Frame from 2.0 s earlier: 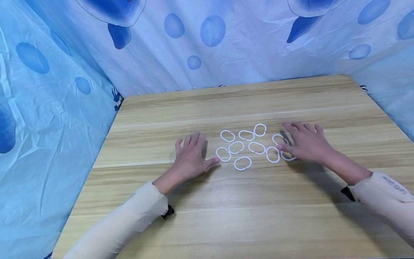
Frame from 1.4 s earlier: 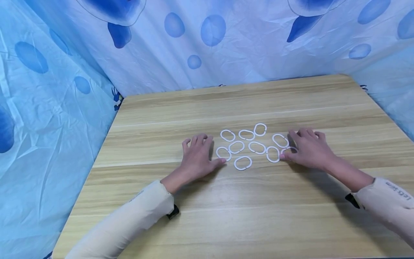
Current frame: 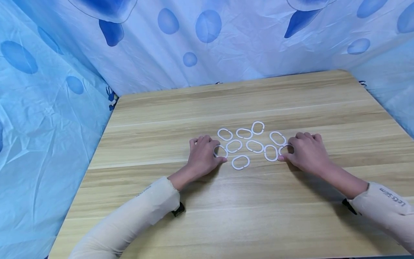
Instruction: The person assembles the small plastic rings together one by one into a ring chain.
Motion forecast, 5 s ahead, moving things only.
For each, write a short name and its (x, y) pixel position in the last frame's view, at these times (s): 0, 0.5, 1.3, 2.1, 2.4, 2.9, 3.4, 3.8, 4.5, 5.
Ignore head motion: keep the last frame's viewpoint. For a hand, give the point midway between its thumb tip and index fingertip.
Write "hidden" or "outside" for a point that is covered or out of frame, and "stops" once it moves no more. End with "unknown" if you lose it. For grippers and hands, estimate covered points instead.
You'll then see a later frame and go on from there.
white plastic ring: (221, 153) (221, 153) (220, 150) (225, 150) (225, 149) (225, 148) (226, 148) (227, 149) stops
white plastic ring: (287, 151) (287, 151) (278, 139) (255, 142) (245, 144) (236, 147) (234, 147) stops
left hand: (220, 154) (220, 155) (220, 151) (225, 149) (225, 149) (225, 148) (227, 148) (228, 148) (224, 147) (224, 146)
right hand: (285, 157) (283, 153) (273, 138) (247, 142) (237, 143) (230, 147) (229, 151) (228, 148) (226, 148) (227, 144)

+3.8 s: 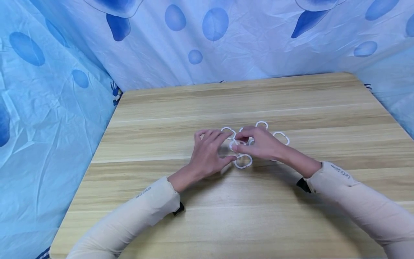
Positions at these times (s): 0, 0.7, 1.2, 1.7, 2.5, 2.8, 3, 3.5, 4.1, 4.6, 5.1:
white plastic ring: (237, 145) (237, 143) (235, 142) (231, 135) stops
white plastic ring: (281, 138) (281, 138) (281, 138) (281, 138) (281, 138) (281, 138) (281, 139) (282, 139) (284, 139) (275, 133) (261, 131)
left hand: (231, 147) (227, 145) (227, 144) (221, 140) stops
right hand: (231, 146) (229, 146) (230, 142) (255, 129) (276, 135) (277, 139) (276, 140) (277, 140) (277, 140) (268, 133) (256, 131)

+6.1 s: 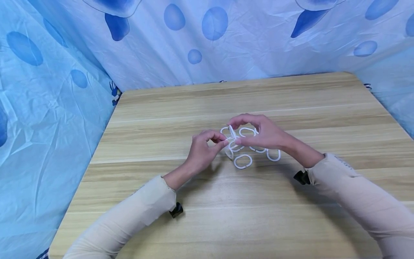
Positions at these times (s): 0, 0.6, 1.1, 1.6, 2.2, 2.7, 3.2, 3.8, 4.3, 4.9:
white plastic ring: (233, 133) (232, 138) (232, 138) (230, 139) (230, 136) (228, 133) (225, 132) stops
left hand: (223, 142) (225, 143) (224, 141) (225, 139) (224, 140) (220, 137) stops
right hand: (229, 133) (228, 139) (228, 139) (226, 140) (230, 136) (263, 124) (268, 138) (269, 153) stops

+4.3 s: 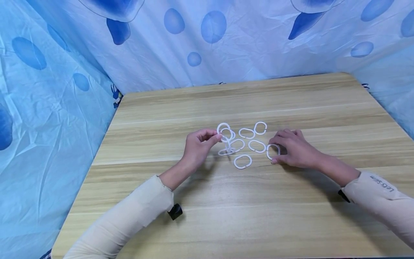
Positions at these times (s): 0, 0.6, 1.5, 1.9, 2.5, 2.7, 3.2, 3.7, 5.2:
white plastic ring: (228, 145) (229, 146) (228, 148) (231, 148) (234, 151) (234, 153) (230, 155) (233, 157) (227, 154)
white plastic ring: (224, 132) (223, 132) (225, 135) (227, 135) (231, 140) (232, 143) (231, 144) (233, 147) (224, 146)
white plastic ring: (274, 152) (273, 151) (252, 137) (246, 135) (237, 136) (236, 136) (234, 139) (233, 138) (223, 134)
left hand: (218, 136) (218, 136) (218, 138) (219, 138) (223, 142) (223, 141) (222, 139) (226, 144) (213, 135)
right hand: (268, 154) (268, 152) (247, 138) (241, 137) (231, 139) (231, 138) (231, 139) (230, 139) (257, 125)

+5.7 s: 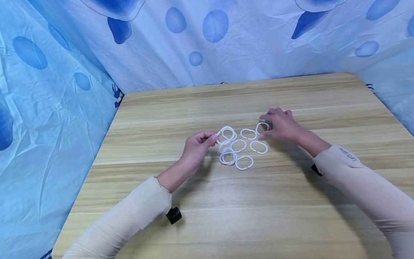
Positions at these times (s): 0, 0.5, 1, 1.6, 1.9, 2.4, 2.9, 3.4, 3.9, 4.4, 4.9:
white plastic ring: (228, 155) (228, 154) (228, 154) (229, 155) (230, 155) (230, 156) (231, 158) (233, 160) (232, 162) (229, 164) (229, 163)
white plastic ring: (225, 147) (225, 147) (225, 148) (226, 148) (227, 150) (227, 150) (229, 151) (234, 152) (234, 155) (232, 156) (231, 154)
white plastic ring: (226, 135) (226, 136) (227, 137) (227, 137) (229, 138) (230, 139) (232, 141) (232, 144) (232, 147) stops
white plastic ring: (263, 129) (262, 129) (263, 130) (256, 125) (250, 124) (241, 124) (232, 128) (228, 134) (228, 136) stops
left hand: (214, 136) (215, 138) (215, 138) (215, 139) (217, 139) (219, 141) (221, 141) (223, 142) (223, 145) (223, 145) (220, 139)
right hand: (257, 128) (257, 131) (259, 131) (252, 126) (246, 126) (238, 124) (229, 128) (224, 133) (225, 137) (225, 140) (224, 141)

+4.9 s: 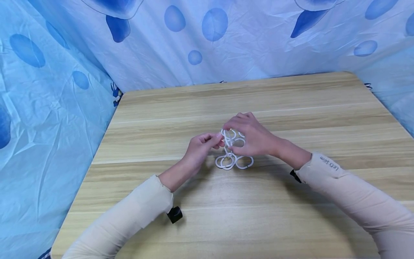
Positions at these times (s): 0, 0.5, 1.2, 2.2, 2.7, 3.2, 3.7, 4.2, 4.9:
white plastic ring: (258, 146) (258, 146) (258, 146) (258, 146) (261, 146) (263, 147) (259, 139) (249, 135) (240, 141)
left hand: (219, 138) (222, 140) (218, 138) (217, 140) (216, 140) (216, 140) (217, 141) (219, 142) (223, 146)
right hand: (223, 139) (222, 140) (248, 132) (254, 148) (255, 149) (256, 150) (253, 140) (243, 136) (233, 142)

